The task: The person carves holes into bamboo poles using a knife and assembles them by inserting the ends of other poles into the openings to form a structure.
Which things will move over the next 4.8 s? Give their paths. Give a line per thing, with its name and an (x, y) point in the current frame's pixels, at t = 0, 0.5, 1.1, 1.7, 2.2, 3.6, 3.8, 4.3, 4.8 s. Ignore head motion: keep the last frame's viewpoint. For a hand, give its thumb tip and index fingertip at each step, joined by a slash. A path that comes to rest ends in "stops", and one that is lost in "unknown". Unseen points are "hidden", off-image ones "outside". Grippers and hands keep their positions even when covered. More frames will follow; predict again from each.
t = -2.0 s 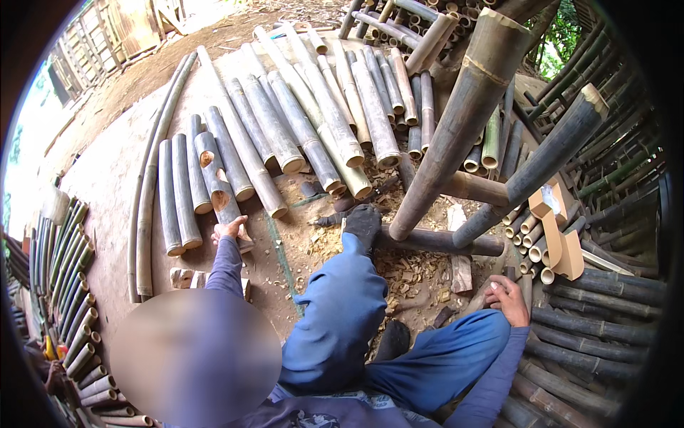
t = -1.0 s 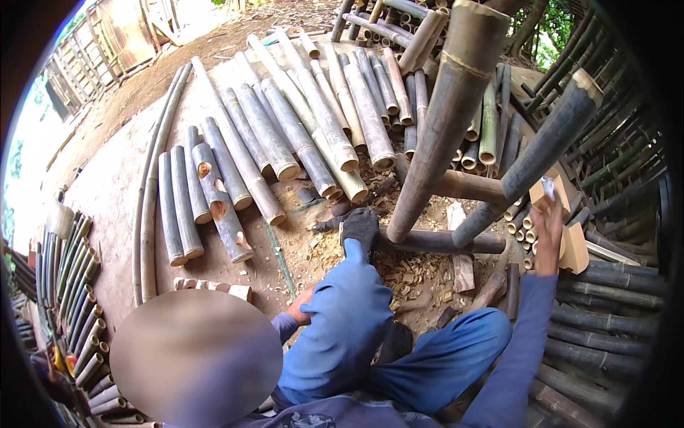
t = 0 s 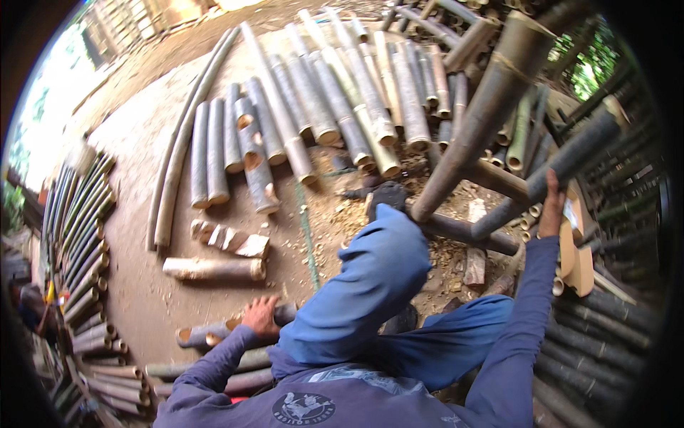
dark bamboo tube with two holes: (230, 331) (274, 262) (360, 102) (573, 211) (619, 199) (589, 59) (588, 56) (573, 46) (575, 46)
bamboo frame with crossbars: (495, 180) (491, 177) (491, 177) (509, 178) stops
left hand: (285, 323)/(276, 297) (290, 274)/(282, 236) (401, 101)/(367, 41) (608, 216)/(619, 150) (527, 228)/(581, 129) outside outside outside outside
right hand: (548, 171)/(551, 165) (548, 169)/(551, 163) (571, 164)/(593, 159) (574, 231)/(582, 176) unknown

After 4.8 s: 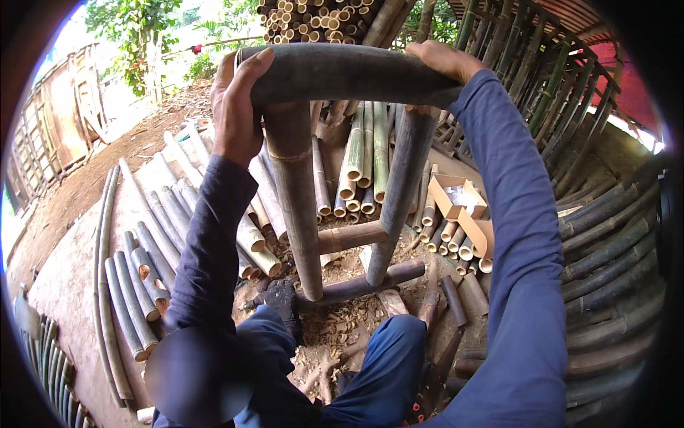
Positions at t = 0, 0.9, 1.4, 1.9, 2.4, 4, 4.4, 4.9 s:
wooden club mallet: (427, 310) (427, 310) (427, 310) (427, 310) (426, 322) (184, 225) (327, 33) (323, 36)
left hand: (260, 58)/(264, 52) (257, 58)/(262, 52) (259, 54)/(265, 51) (264, 57)/(274, 52) (257, 57)/(263, 52) (279, 50)/(273, 53) (273, 57)/(272, 60) (270, 64)/(268, 68)
right hand: (400, 51)/(401, 65) outside/(432, 8) (406, 43)/(410, 59) (408, 41)/(410, 45) (414, 312)/(426, 309) (368, 251)/(392, 198) (343, 51)/(338, 2) (330, 52)/(321, 23)

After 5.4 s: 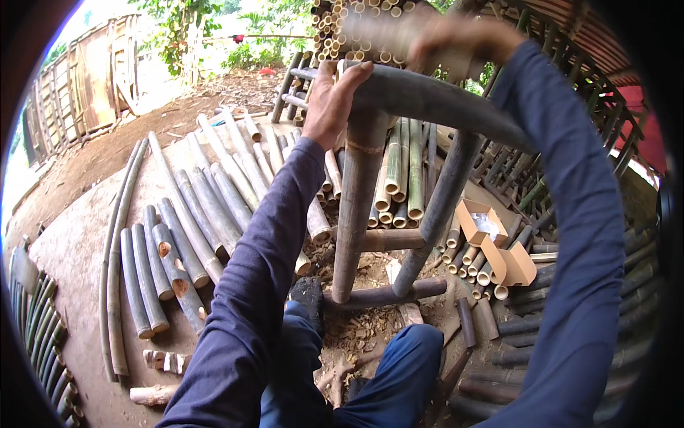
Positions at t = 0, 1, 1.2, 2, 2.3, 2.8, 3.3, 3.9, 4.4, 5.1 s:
dark bamboo tube with two holes: (438, 102) (435, 99) (443, 106) (427, 115) (448, 115) (431, 112) (424, 106) (446, 111) (436, 109) (418, 112)
bamboo frame with crossbars: (389, 240) (408, 239) (405, 236) (393, 243) (411, 234) (400, 234) (392, 229) (398, 238) (395, 240) (392, 239)
wooden club mallet: (406, 41) (476, 326) (456, 312) (456, 312) (456, 312) (456, 312) (427, 338) (553, 224) outside (371, 61)
left hand: (360, 67)/(349, 73) (308, 68)/(316, 54) (325, 66)/(325, 64) (357, 69)/(352, 74) (354, 66)/(350, 68) (328, 67)/(333, 64) (325, 71)/(330, 68) (359, 76)/(362, 78) (361, 82)/(358, 76) (356, 95)/(349, 84)
right hand: (411, 44)/(401, 23) (441, 349)/(449, 349) (448, 328)/(459, 325) (474, 104)/(481, 117) (478, 50)/(483, 65) (500, 183)/(506, 171) (418, 347)/(430, 349) (550, 270)/(539, 243) (415, 57)/(410, 15) (374, 78)/(365, 42)

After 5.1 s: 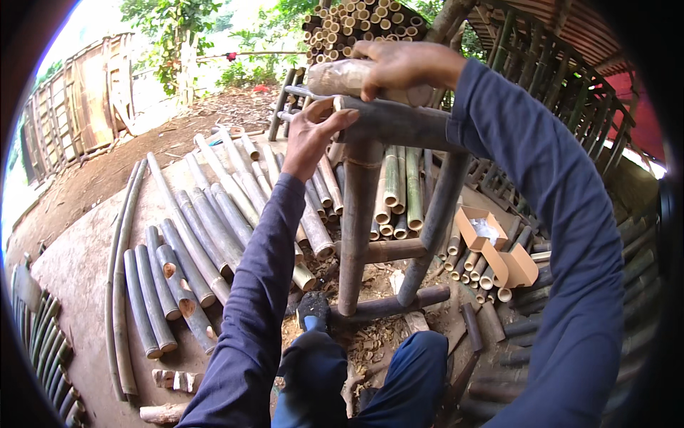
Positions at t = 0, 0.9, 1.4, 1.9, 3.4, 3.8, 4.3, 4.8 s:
dark bamboo tube with two holes: (411, 125) (423, 131) (454, 139) (419, 134) (586, 293) (499, 230) (396, 165) (358, 162)
bamboo frame with crossbars: (393, 250) (399, 255) (408, 261) (389, 256) (497, 254) (429, 152) (374, 109) (350, 112)
wooden club mallet: (366, 81) (453, 108) (459, 346) (435, 359) (438, 362) (438, 362) hidden hidden
left hand: (351, 113)/(344, 102) (348, 119)/(334, 105) (355, 131)/(339, 106) (366, 257)/(345, 239) (491, 191)/(508, 160) (437, 127)/(460, 109) (375, 97)/(393, 93) (349, 111)/(367, 111)
right hand: (368, 95)/(357, 60) (463, 158)/(469, 93) (446, 361)/(446, 363) (431, 374)/(435, 375) (612, 230)/(628, 189) (522, 220)/(525, 184) (404, 182)/(417, 173) (367, 179)/(378, 174)

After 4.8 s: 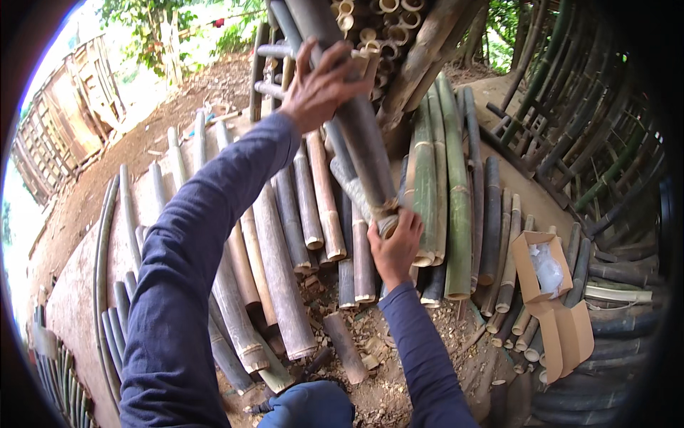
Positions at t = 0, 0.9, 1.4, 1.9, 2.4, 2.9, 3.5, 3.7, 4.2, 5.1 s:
dark bamboo tube with two holes: (360, 195) (366, 160) (353, 134) (364, 134) (359, 126) (332, 117) (346, 120) (339, 118) stops
bamboo frame with crossbars: (337, 86) (321, 80) (307, 90) (312, 89) (304, 92) (277, 105) (281, 89) (283, 98) stops
left hand: (334, 86)/(372, 81) (273, 206)/(268, 173) (200, 244)/(191, 249) (218, 244)/(196, 240) (217, 245)/(196, 241) (221, 245)/(199, 242) (227, 244)/(203, 239) (226, 243)/(200, 239) (220, 222)/(195, 208) outside/(289, 415)
right hand: (380, 221)/(401, 212) (376, 143)/(395, 129) (357, 93)/(369, 88) (379, 91)/(386, 83) (366, 80)/(371, 77) (316, 70)/(324, 69) (357, 64)/(373, 44) (348, 136)/(336, 102) (513, 339)/(519, 312) (424, 415)/(453, 390)

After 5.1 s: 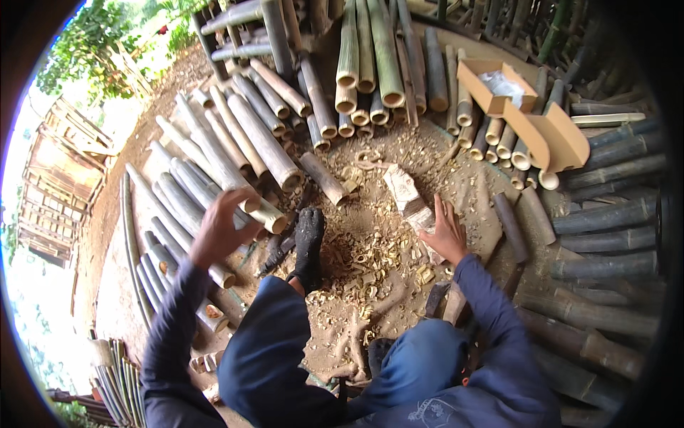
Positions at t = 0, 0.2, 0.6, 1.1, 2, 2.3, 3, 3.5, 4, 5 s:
thick grey-brown bamboo pole: (263, 141) (263, 141) (263, 141) (263, 141) (263, 141) (263, 141) (263, 141) (260, 137) (260, 134) (313, 241)
left hand: (257, 225)/(254, 198) (230, 322)/(227, 307) (285, 355)/(275, 338) (322, 299)/(302, 273) (371, 287)/(378, 268) (358, 275)/(360, 257) (362, 317)/(358, 301) (291, 169)/(276, 180) (274, 172)/(288, 169) (284, 257)/(291, 256)
right hand: (421, 233)/(439, 198) (437, 276)/(446, 266) (435, 339)/(431, 330) (400, 340)/(393, 340) (381, 316)/(381, 321) (382, 316)/(381, 321) (387, 312)/(384, 318) (386, 311)/(384, 317) (385, 312)/(384, 318) (428, 248)/(446, 221)

